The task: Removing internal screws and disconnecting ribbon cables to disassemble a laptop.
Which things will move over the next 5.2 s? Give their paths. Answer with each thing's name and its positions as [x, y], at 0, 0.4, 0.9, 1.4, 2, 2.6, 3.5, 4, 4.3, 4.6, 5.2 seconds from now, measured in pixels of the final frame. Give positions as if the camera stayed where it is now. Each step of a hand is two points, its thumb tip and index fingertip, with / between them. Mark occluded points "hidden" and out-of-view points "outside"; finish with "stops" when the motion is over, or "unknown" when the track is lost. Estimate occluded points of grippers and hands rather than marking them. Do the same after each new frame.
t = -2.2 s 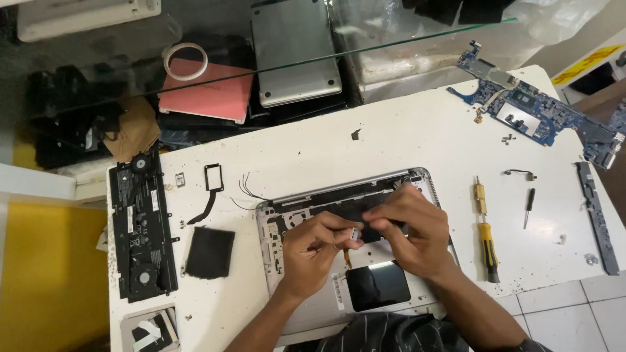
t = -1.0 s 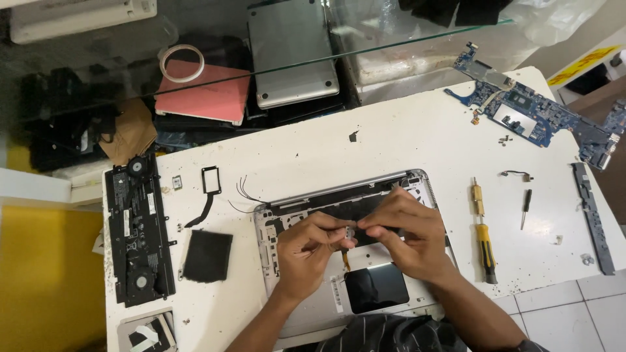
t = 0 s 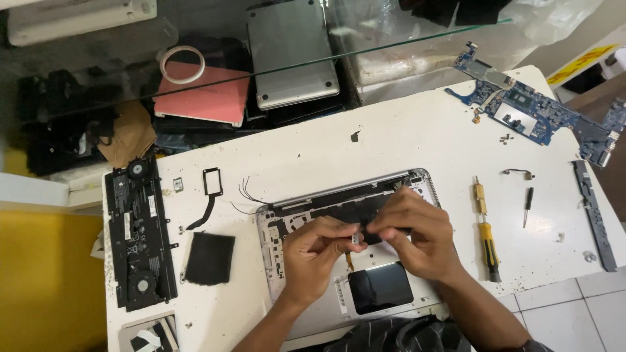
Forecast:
thin black precision screwdriver: [401, 231] [399, 246] [400, 239] [392, 234] [388, 244] [386, 235] [385, 222] [386, 218] [386, 222] [386, 225] [385, 233]
left hand: [351, 242]/[354, 233] [355, 247]/[351, 245] [354, 244]/[350, 241] [350, 246]/[350, 246] [351, 243]/[349, 242] stops
right hand: [380, 232]/[370, 229] [380, 257]/[367, 256] [372, 243]/[363, 235] [369, 238]/[363, 230] [366, 252]/[359, 240] [364, 235]/[354, 235] [366, 228]/[356, 230] [364, 219]/[358, 221] [367, 225]/[359, 228] [371, 229]/[362, 235] [365, 239]/[355, 237]

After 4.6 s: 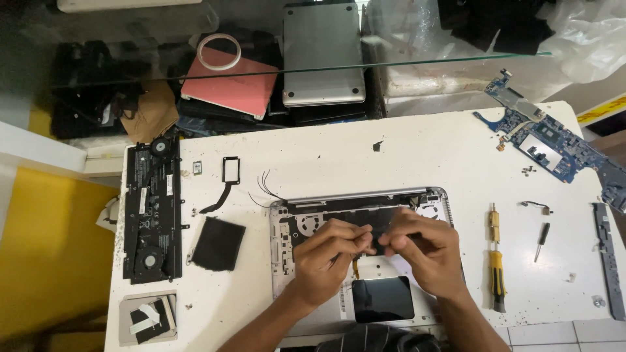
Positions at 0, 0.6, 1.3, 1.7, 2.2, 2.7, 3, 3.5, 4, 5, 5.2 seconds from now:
left hand: [369, 243]/[363, 250] [368, 241]/[362, 248] [367, 240]/[362, 248] [369, 241]/[362, 250] [369, 242]/[361, 250] [368, 243]/[361, 251] [369, 243]/[362, 256] [370, 243]/[364, 250] [368, 243]/[366, 249] [368, 238]/[367, 240] [375, 245]/[373, 242]
right hand: [393, 239]/[381, 243] [385, 248]/[375, 244] [381, 238]/[375, 234] [380, 249]/[372, 247] [385, 253]/[375, 247] [398, 250]/[384, 249] [407, 252]/[391, 251] [387, 239]/[380, 236] [383, 231]/[378, 230] [379, 242]/[372, 238] [395, 241]/[381, 245]

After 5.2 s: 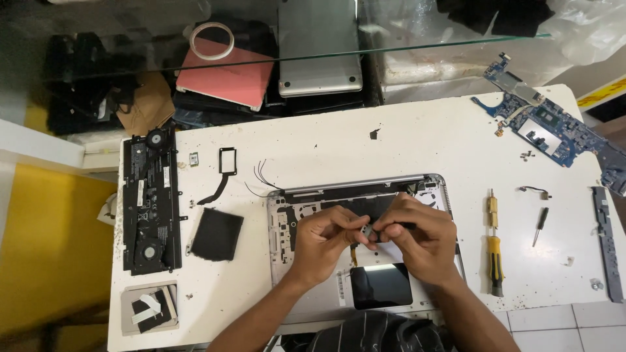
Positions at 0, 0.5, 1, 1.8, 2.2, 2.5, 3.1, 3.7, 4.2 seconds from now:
small silver metal bracket: [367, 231] [369, 224] [366, 225] [363, 226] [359, 224] [361, 231] [364, 246] [363, 236] [363, 236]
thin black precision screwdriver: [406, 226] [404, 232] [399, 224] [392, 230] [395, 232] [382, 241] [391, 261] [387, 247] [389, 235]
left hand: [370, 231]/[367, 228] [366, 234]/[363, 221] [364, 220]/[365, 206] [361, 230]/[361, 218] [359, 232]/[360, 220] [358, 238]/[358, 229] [361, 256]/[358, 245] [359, 242]/[354, 238] [362, 247]/[349, 242]
right hand: [389, 225]/[375, 230] [384, 231]/[377, 239] [373, 215]/[373, 218] [386, 234]/[370, 230] [384, 237]/[371, 229] [389, 247]/[366, 236] [368, 270]/[370, 245] [367, 253]/[373, 229] [376, 242]/[376, 220]

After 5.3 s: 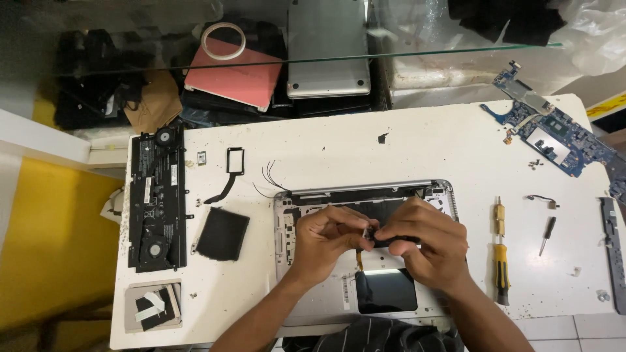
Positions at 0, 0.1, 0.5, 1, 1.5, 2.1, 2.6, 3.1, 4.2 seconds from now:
small silver metal bracket: [369, 233] [368, 232] [369, 232] [368, 229] [368, 228] [364, 228] [364, 220] [363, 217] hidden
thin black precision screwdriver: [399, 240] [396, 241] [398, 240] [400, 238] [400, 230] [401, 226] [402, 222] [401, 232] hidden
left hand: [368, 238]/[364, 226] [369, 237]/[365, 225] [370, 241]/[364, 226] [369, 236]/[365, 222] [366, 235]/[362, 221] [364, 238]/[356, 228] [365, 233]/[357, 220] [367, 226]/[363, 213] [371, 226]/[367, 216]
right hand: [390, 249]/[377, 236] [387, 252]/[375, 235] [393, 248]/[380, 231] [385, 243]/[377, 238] [390, 235]/[381, 223] [387, 231]/[376, 219] [384, 226]/[381, 211] [385, 237]/[378, 226] [402, 213]/[400, 229]

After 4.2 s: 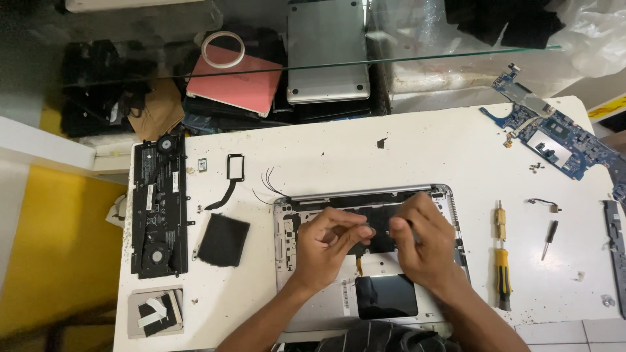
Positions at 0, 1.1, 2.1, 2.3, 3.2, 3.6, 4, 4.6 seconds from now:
right hand: [397, 219]/[396, 235] [402, 225]/[389, 222] [390, 239]/[380, 236] [388, 232]/[382, 228] [391, 230]/[382, 226] [389, 228]/[381, 223] [391, 233]/[381, 230] [392, 235]/[381, 234]

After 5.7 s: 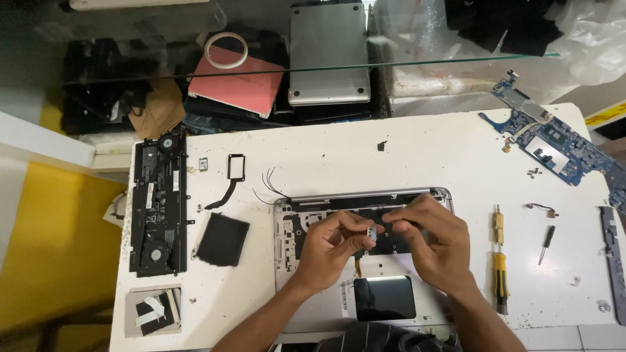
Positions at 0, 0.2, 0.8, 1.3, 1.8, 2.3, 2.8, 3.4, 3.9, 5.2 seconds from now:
thin black precision screwdriver: [414, 225] [409, 229] [405, 238] [404, 238] [403, 235] [407, 235] [407, 251] stops
right hand: [395, 230]/[382, 226] [391, 231]/[381, 220] [391, 241]/[380, 239] [384, 242]/[378, 233] [389, 240]/[382, 233] [389, 235]/[382, 225] [388, 253]/[377, 240] [390, 246]/[381, 232] [387, 247]/[380, 238] [385, 245]/[378, 231]

